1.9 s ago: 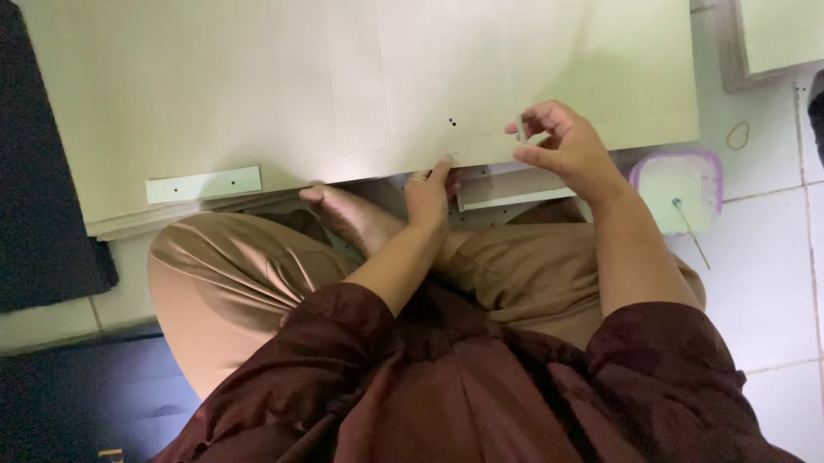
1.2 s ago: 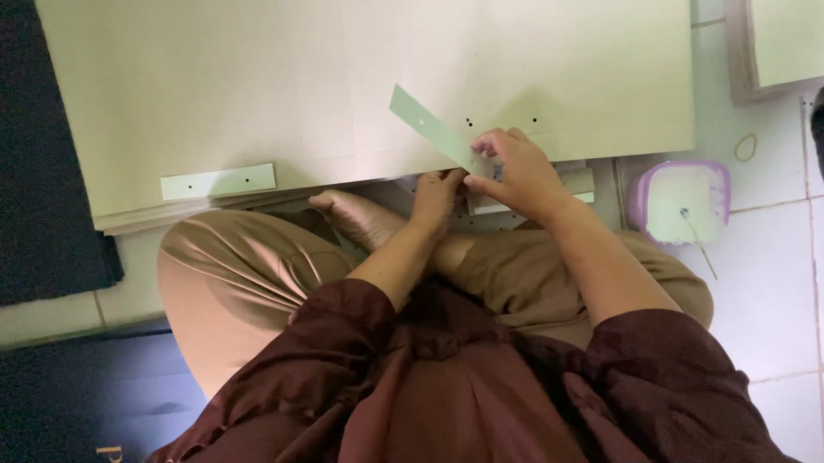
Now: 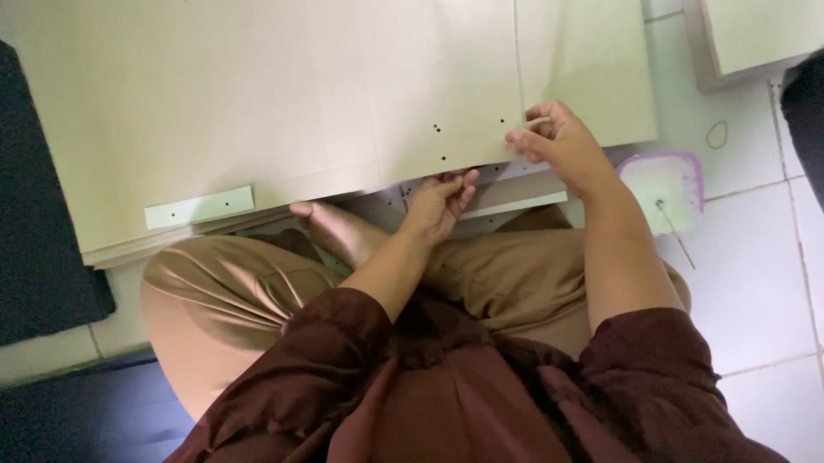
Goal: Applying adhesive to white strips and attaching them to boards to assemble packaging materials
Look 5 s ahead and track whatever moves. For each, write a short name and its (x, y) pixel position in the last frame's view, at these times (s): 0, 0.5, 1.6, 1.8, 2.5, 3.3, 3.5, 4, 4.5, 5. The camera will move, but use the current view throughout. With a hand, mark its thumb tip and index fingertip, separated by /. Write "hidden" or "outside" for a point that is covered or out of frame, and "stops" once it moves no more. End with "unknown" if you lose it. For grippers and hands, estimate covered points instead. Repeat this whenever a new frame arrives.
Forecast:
white strip with two holes: (520, 71) (499, 81) (508, 77) (482, 128) (484, 148) (475, 155) stops
left hand: (459, 177)/(458, 165) (493, 143)/(496, 151) (499, 168)/(489, 166) (472, 182)/(465, 170) (448, 177)/(448, 167) (443, 170)/(448, 170) stops
right hand: (514, 135)/(525, 115) (504, 154)/(523, 128) (514, 143)/(532, 110) (514, 157)/(525, 120) (523, 164)/(523, 132) (515, 168)/(511, 139) (516, 167)/(514, 138) (517, 167)/(514, 137) (518, 167)/(514, 139) (516, 163)/(522, 121)

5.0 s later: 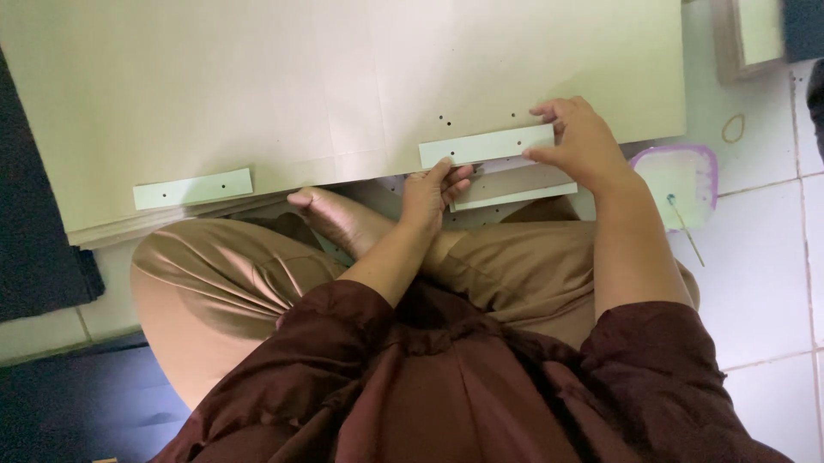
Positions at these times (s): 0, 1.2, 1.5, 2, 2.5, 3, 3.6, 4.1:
white strip with two holes: (487, 147) (484, 145) (487, 126) (487, 122) (490, 123) (493, 129) stops
navy POLO paper bag sheet with beige inside: (354, 90) (357, 86) (354, 78) (349, 74) (349, 81) stops
left hand: (445, 160)/(454, 164) (446, 158)/(453, 163) (450, 142)/(454, 147) (449, 137)/(449, 144) (465, 145)/(469, 122) (476, 166)/(484, 130) (451, 174)/(471, 138) (452, 181)/(471, 142)
right hand: (525, 159)/(534, 116) (535, 139)/(546, 129) (542, 127)/(549, 114) (526, 125)/(525, 126) (530, 126)/(525, 122) (505, 145)/(498, 113) (519, 168)/(508, 117) (517, 175)/(510, 126)

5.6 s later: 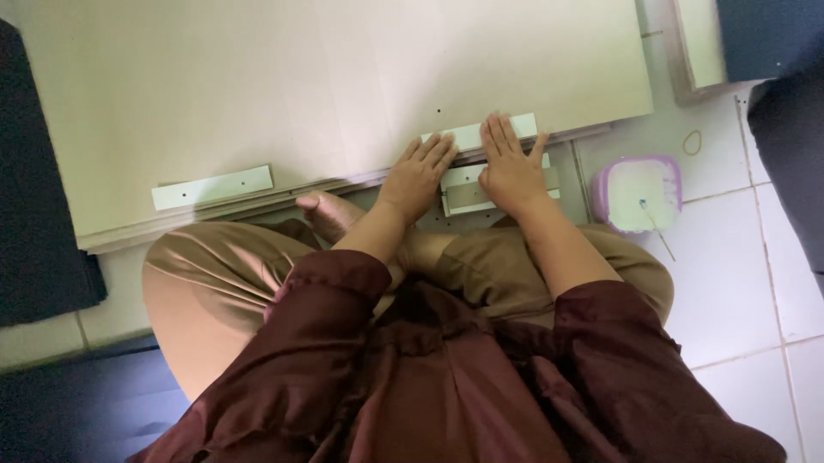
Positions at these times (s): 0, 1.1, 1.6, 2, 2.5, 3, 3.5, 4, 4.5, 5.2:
navy POLO paper bag sheet with beige inside: (345, 85) (345, 85) (345, 85) (339, 31) (338, 21) outside outside outside outside outside
left hand: (434, 175)/(458, 147) (426, 173)/(446, 140) (373, 143)/(358, 89) (146, 178)/(138, 176) (101, 135)/(104, 128) (279, 80)/(272, 60) (367, 123)/(363, 118) (338, 106)/(312, 96) (333, 116)/(310, 100) (323, 115)/(289, 78)
right hand: (490, 171)/(484, 127) (494, 167)/(512, 122) (470, 183)/(474, 138) (480, 176)/(487, 126) (483, 162)/(490, 111) (482, 105)/(505, 59) (474, 43)/outside (503, 59)/(520, 10) (512, 51)/(515, 6) outside

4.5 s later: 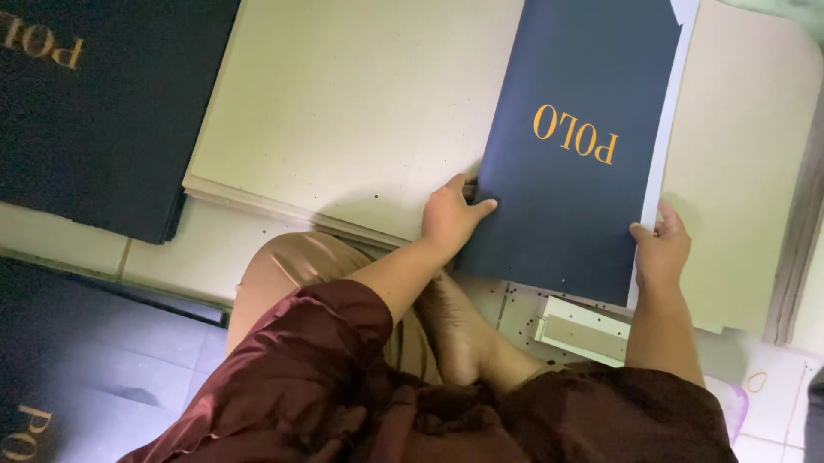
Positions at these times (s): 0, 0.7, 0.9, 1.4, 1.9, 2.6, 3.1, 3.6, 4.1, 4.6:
left hand: (488, 208)/(471, 182) (485, 205)/(474, 161) (483, 200)/(477, 161) (477, 201)/(477, 159) (477, 180)/(463, 149) (474, 192)/(468, 160) (481, 203)/(471, 174) (460, 150)/(482, 131) (477, 122)/(500, 113) (439, 185)/(469, 184)
right hand: (637, 232)/(656, 202) (502, 69)/(530, 26) (500, 70)/(526, 28) (498, 40)/outside outside (507, 1)/outside (479, 124)/(485, 93) (516, 131)/(508, 83) (519, 130)/(519, 76) (515, 117)/(512, 66)

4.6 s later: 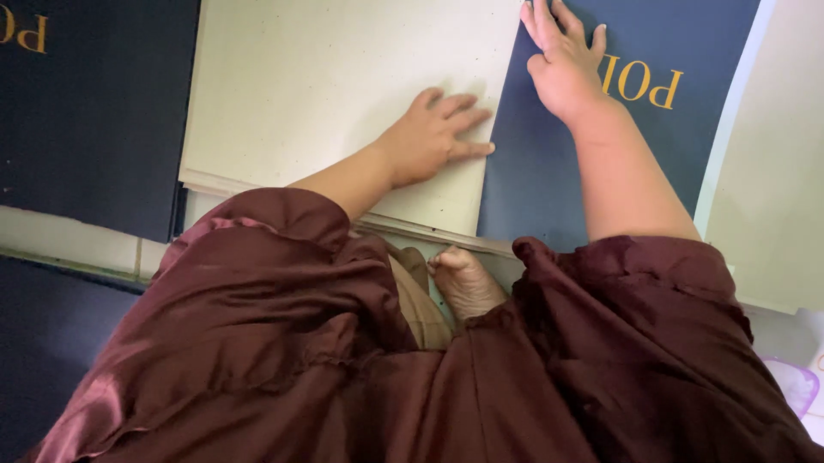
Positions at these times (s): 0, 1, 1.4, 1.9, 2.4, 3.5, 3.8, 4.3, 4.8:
white strip with two holes: (722, 278) (722, 278) (722, 278) (722, 278) (665, 260) (583, 256) hidden hidden hidden
navy POLO paper bag sheet with beige inside: (650, 116) (650, 116) (650, 116) (643, 120) (588, 114) (515, 110) (513, 109) (495, 103) (499, 101)
left hand: (454, 149)/(488, 145) (438, 216)/(466, 220) (435, 222)/(462, 214) (501, 196)/(490, 184) (447, 176)/(438, 161) (455, 191)/(460, 167) (582, 171)/(567, 170) (545, 183)/(531, 178) (552, 184)/(537, 182)
right hand: (540, 60)/outside (519, 185)/(544, 139) (529, 188)/(548, 147) (562, 214)/(586, 177) (681, 260)/(659, 251) (643, 271)/(662, 225) (608, 260)/(611, 223) (569, 239)/(621, 212) (581, 238)/(623, 213)

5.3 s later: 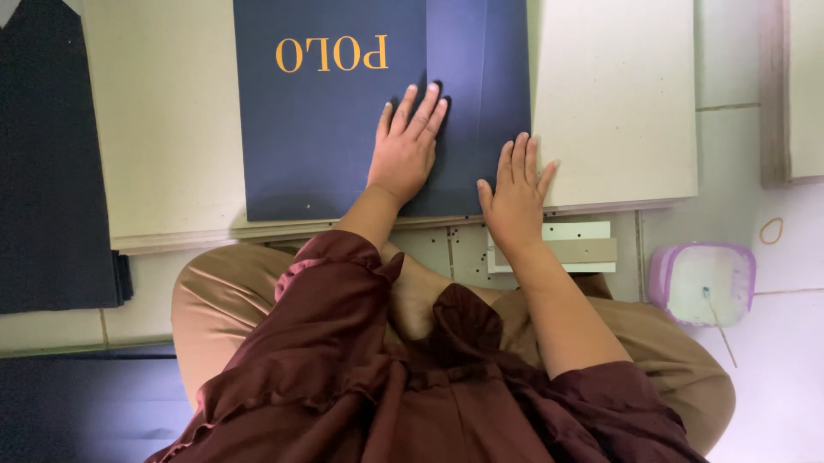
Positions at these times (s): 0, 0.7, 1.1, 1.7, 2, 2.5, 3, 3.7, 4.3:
navy POLO paper bag sheet with beige inside: (384, 103) (384, 103) (384, 103) (384, 103) (384, 103) (384, 103) (384, 103) (384, 103) (405, 67)
left hand: (433, 138)/(442, 99) (433, 145)/(445, 110) (442, 137)/(449, 102) (444, 138)/(453, 99) (446, 138)/(453, 100) (442, 140)/(449, 102) (441, 134)/(445, 97) (443, 136)/(448, 101) (269, 156)/(251, 142)
right hand: (482, 184)/(510, 145) (486, 86)/(514, 39) outside outside outside outside (513, 42)/(527, 3) (528, 235)/(530, 202) (544, 157)/(557, 139)

